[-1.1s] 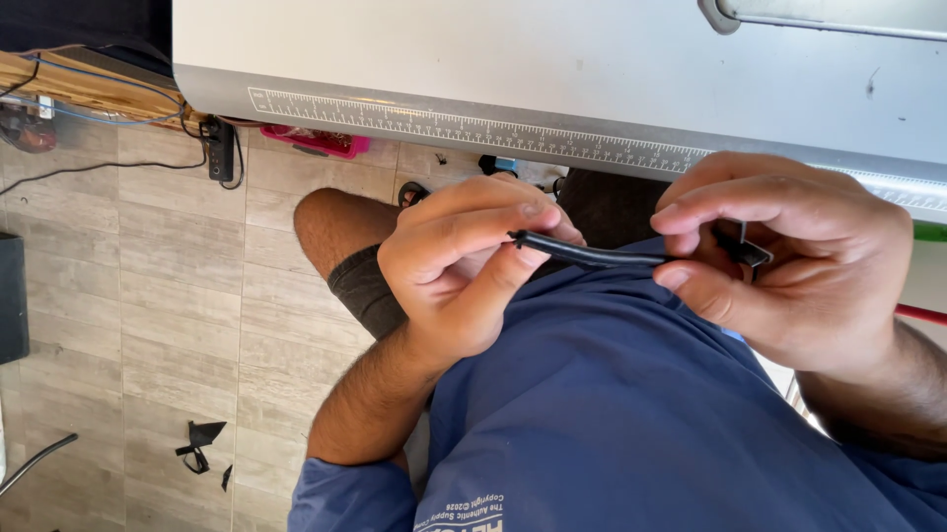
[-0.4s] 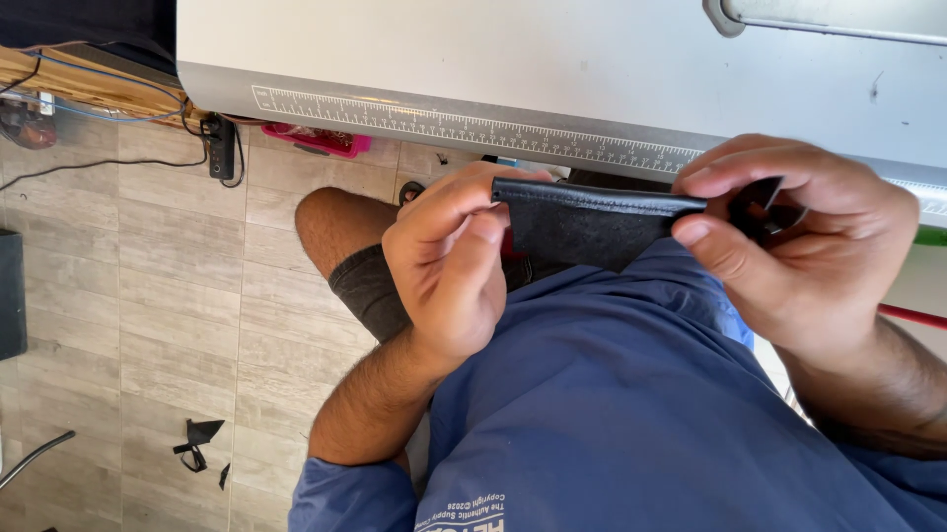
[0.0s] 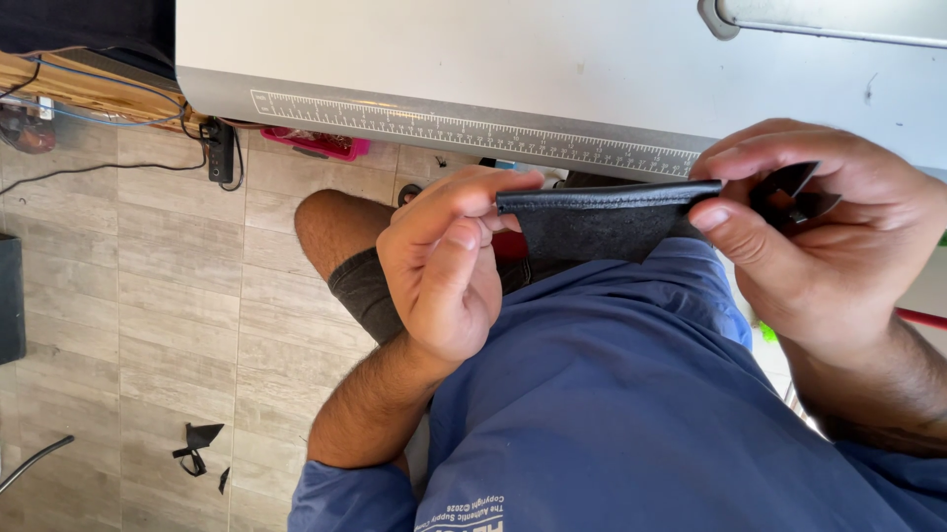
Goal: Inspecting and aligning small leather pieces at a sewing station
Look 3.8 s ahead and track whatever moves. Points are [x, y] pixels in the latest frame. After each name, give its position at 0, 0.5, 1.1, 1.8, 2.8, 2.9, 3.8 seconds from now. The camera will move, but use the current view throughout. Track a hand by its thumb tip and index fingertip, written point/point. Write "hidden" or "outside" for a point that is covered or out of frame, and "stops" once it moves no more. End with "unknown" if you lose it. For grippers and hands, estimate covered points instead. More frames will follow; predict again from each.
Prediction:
black leather piece: [599, 219] [607, 211] [584, 170] [609, 183] [584, 184] [586, 178] [580, 155]
black thread snips: [790, 197] [798, 186] [705, 299] [742, 183] [733, 109] [745, 103] [756, 109]
left hand: [465, 224]/[500, 198] [519, 206]/[529, 181] [545, 215]/[541, 202] [562, 209]/[556, 214] [536, 193]/[546, 150] [547, 202]/[543, 141] [504, 169]/[508, 123]
right hand: [693, 205]/[726, 169] [698, 198]/[732, 153] [666, 240]/[674, 246] [685, 205]/[682, 142] [639, 117]/[650, 103] [650, 106]/[661, 94] [675, 122]/[681, 76]

